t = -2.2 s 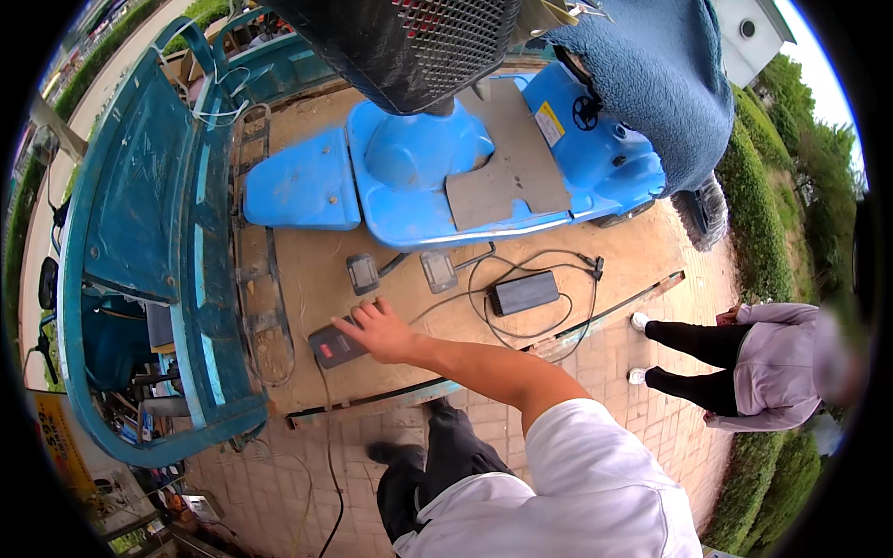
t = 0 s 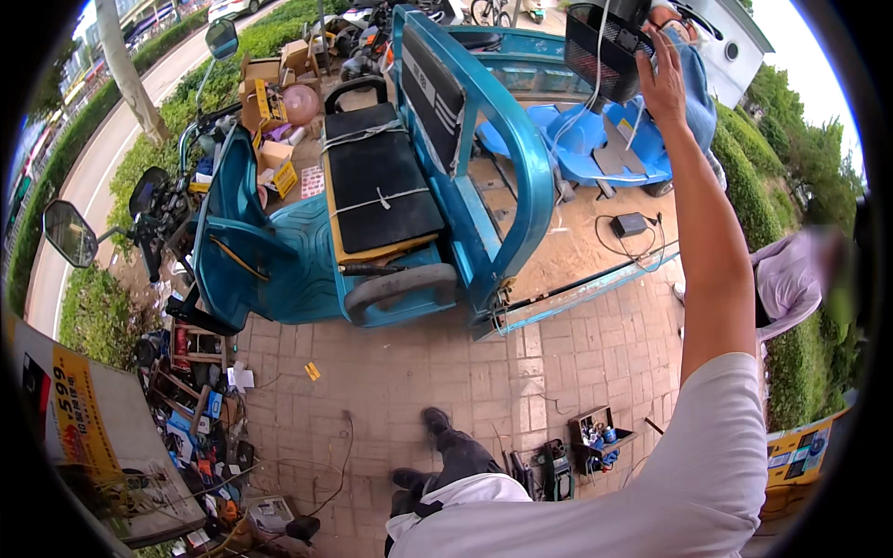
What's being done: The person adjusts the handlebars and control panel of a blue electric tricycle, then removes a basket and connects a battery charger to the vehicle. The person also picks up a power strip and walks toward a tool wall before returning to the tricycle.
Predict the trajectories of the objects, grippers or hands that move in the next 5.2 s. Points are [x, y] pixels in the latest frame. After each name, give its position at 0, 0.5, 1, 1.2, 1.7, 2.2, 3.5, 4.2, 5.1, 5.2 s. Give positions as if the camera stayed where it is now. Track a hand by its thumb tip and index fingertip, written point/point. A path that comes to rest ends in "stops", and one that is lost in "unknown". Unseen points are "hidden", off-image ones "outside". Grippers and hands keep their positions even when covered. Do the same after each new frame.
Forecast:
black tape roll: hidden hidden [136, 517] [130, 494] [195, 495] [227, 497] outside hidden outside outside
white power strip with yellow cord: hidden hidden [156, 498] [161, 495] [240, 480] [267, 472] stops

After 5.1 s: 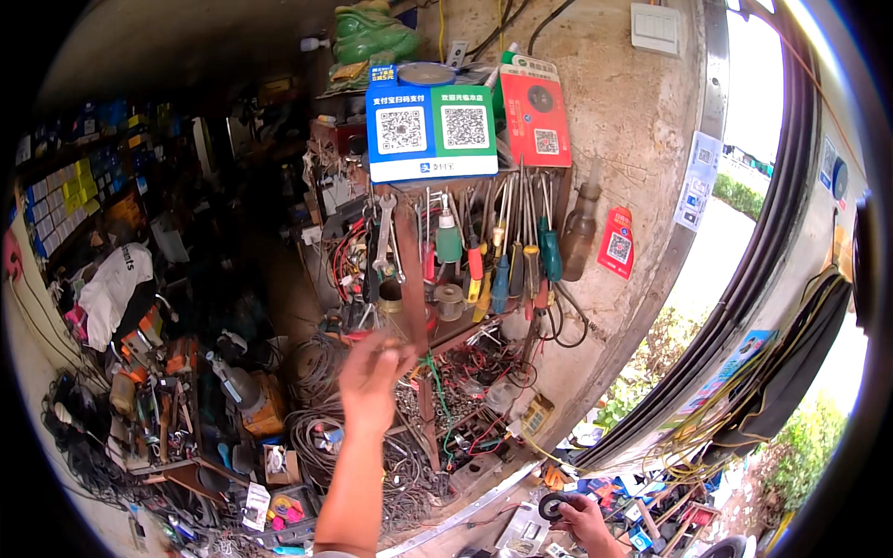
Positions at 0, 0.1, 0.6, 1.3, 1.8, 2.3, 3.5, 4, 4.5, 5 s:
black tape roll: [554, 506] [555, 507] [557, 507] [415, 423] [367, 281] hidden hidden hidden hidden hidden
left hand: [393, 352]/[388, 333] [415, 312]/[407, 299] [413, 261]/[404, 255] [400, 420]/[398, 412] [395, 295]/[393, 294] [599, 476]/[601, 447] unknown
right hand: [561, 506]/[557, 500] [561, 506]/[558, 500] [564, 507]/[563, 499] [449, 438]/[446, 425] [569, 527]/[566, 527] outside unknown

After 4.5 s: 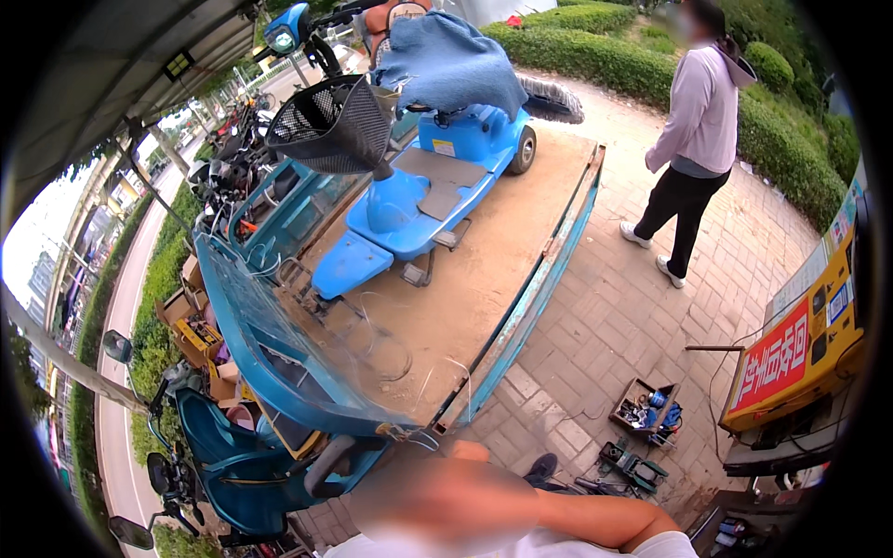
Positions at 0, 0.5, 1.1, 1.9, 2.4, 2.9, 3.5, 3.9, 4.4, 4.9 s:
left hand: [477, 462]/[473, 460] [379, 381]/[388, 395] [348, 388]/[367, 394] [391, 376]/[396, 390] [432, 342]/[432, 349] [557, 230]/[556, 239] [636, 161]/[638, 171] [611, 186]/[607, 192] [686, 162]/[684, 167] [720, 169]/[718, 174]
right hand: [434, 518]/[423, 509] [500, 378]/[492, 377] [532, 306]/[533, 316] [611, 278]/[611, 288] [618, 268]/[619, 278] [662, 237]/[664, 247] [699, 258]/[700, 263] [721, 242]/[721, 253] [715, 260]/[713, 272] [766, 245]/[762, 254]

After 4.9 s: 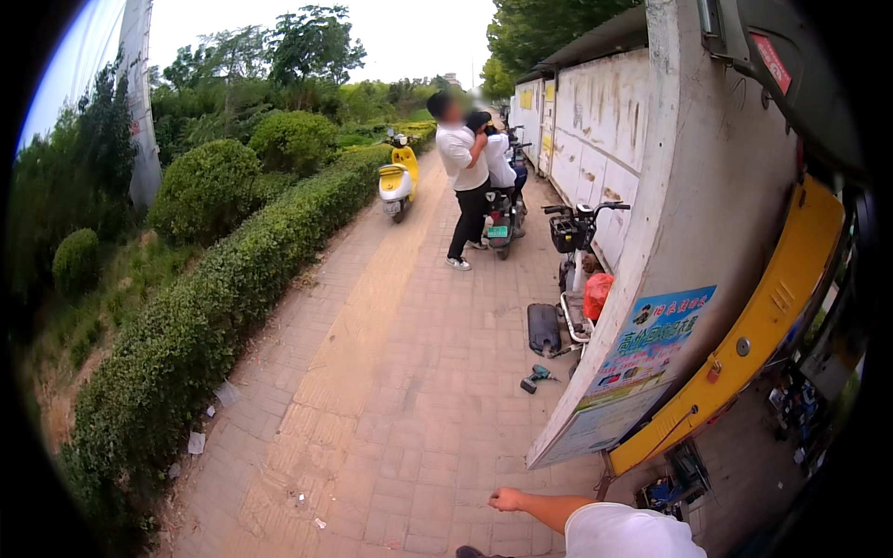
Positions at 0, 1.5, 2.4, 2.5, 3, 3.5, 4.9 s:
left hand: outside outside [303, 546]/[310, 550] [303, 546]/[310, 550] [304, 549]/[311, 553] [302, 547]/[309, 552] [354, 452]/[353, 459]
right hand: [486, 505]/[490, 504] [459, 499]/[466, 502] [478, 495]/[483, 497] [474, 498]/[480, 501] [468, 503]/[473, 506] [464, 502]/[470, 505] [511, 480]/[511, 489]

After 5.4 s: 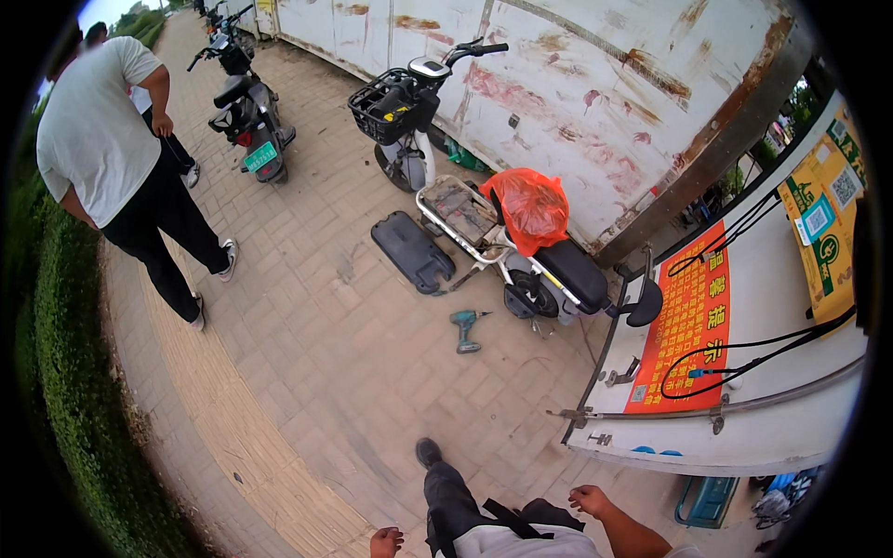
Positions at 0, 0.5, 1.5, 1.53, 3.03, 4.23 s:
left hand: [393, 530]/[397, 529] [396, 488]/[395, 488] [459, 502]/[455, 501] [469, 498]/[465, 497] [642, 446]/[638, 446] [736, 357]/[731, 360]
right hand: [571, 494]/[570, 496] [561, 532]/[559, 529] outside outside [645, 534]/[636, 536] [760, 424]/[751, 424]

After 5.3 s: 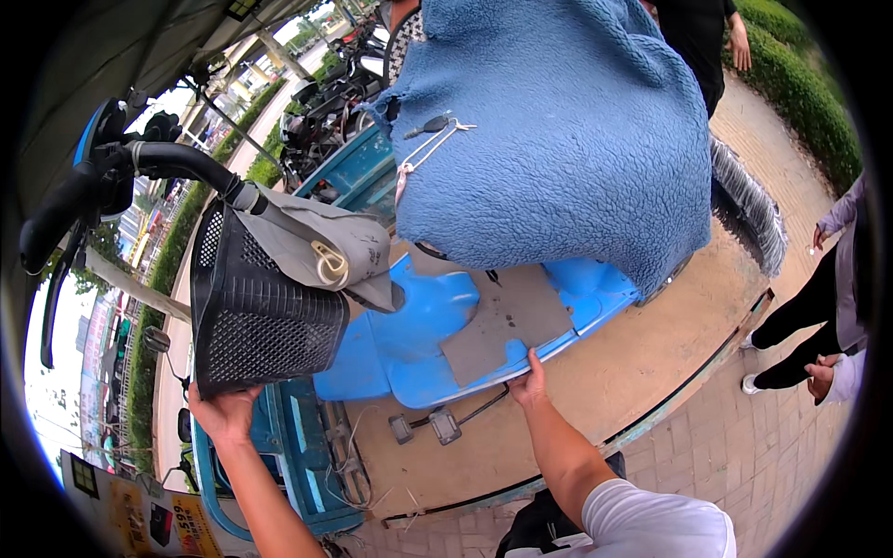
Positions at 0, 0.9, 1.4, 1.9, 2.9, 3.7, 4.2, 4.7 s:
left hand: [198, 374]/[212, 347] [205, 370]/[220, 356] [217, 378]/[230, 363] [406, 503]/[413, 499] [493, 482]/[489, 474] [476, 525]/[472, 519] [484, 516]/[487, 509] [497, 516]/[497, 509]
right hand: [532, 348]/[518, 346] [554, 384]/[549, 388] [659, 441]/[657, 443] [594, 437]/[599, 436] [625, 400]/[632, 375] outside outside [591, 495]/[597, 493]

